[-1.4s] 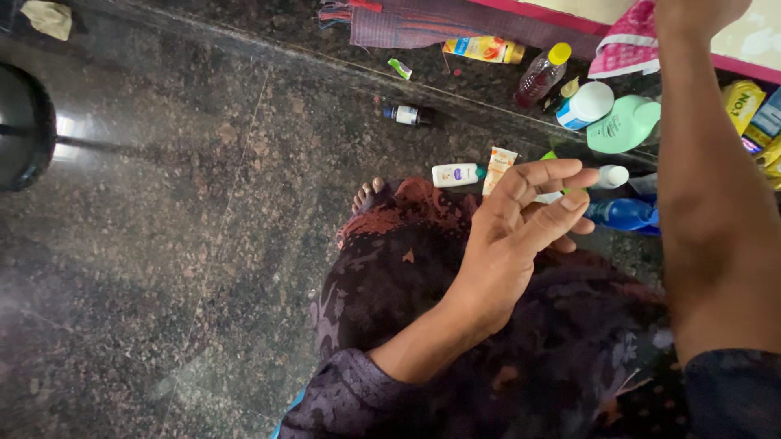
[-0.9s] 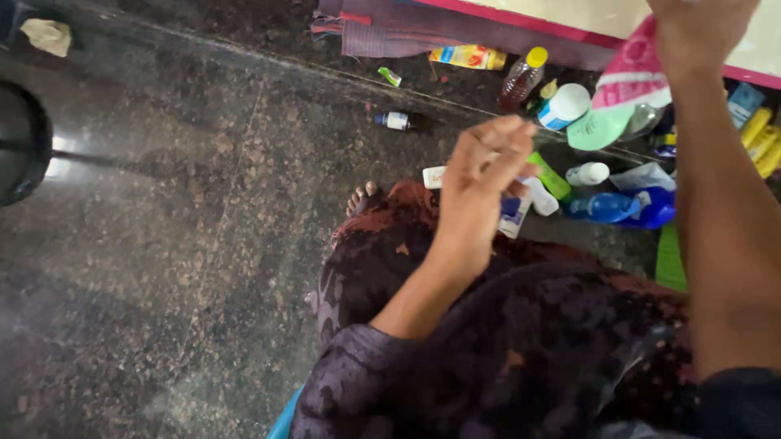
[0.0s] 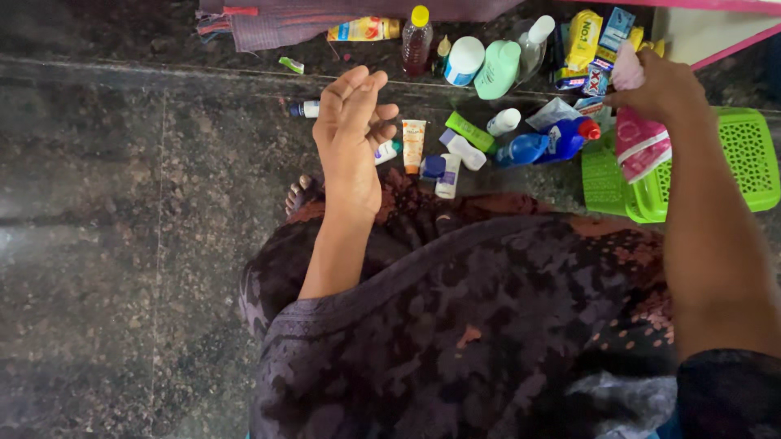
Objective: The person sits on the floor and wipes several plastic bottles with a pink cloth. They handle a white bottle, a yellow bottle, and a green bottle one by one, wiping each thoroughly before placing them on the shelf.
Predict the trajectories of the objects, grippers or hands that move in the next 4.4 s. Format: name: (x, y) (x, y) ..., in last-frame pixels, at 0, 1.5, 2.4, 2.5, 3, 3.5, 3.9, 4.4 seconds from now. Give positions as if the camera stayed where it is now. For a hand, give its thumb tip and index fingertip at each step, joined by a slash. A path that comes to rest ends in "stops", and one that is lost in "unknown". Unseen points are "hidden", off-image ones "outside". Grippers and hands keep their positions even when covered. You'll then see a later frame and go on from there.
pink and white cloth: (638, 128) (587, 98) (608, 119) (617, 133) (506, 130) (507, 91) (415, 158) (476, 168)
clear Dettol bottle with white cap: (530, 55) (530, 55) (555, 102) (540, 105) (428, 114) (460, 140) (435, 103) (426, 115)
left hand: (365, 86)/(363, 74) (387, 85)/(396, 78) (438, 103)/(428, 78) (494, 145)/(456, 74) (437, 97)/(452, 89) (416, 129)/(457, 116) (382, 108)/(444, 109) (384, 96)/(399, 99)
right hand: (608, 106)/(640, 60) (569, 70)/(590, 23) (584, 73)/(591, 46) (575, 87)/(591, 49) (484, 127)/(516, 68) (481, 84)/(497, 21) (391, 234)/(376, 182) (467, 147)/(455, 126)

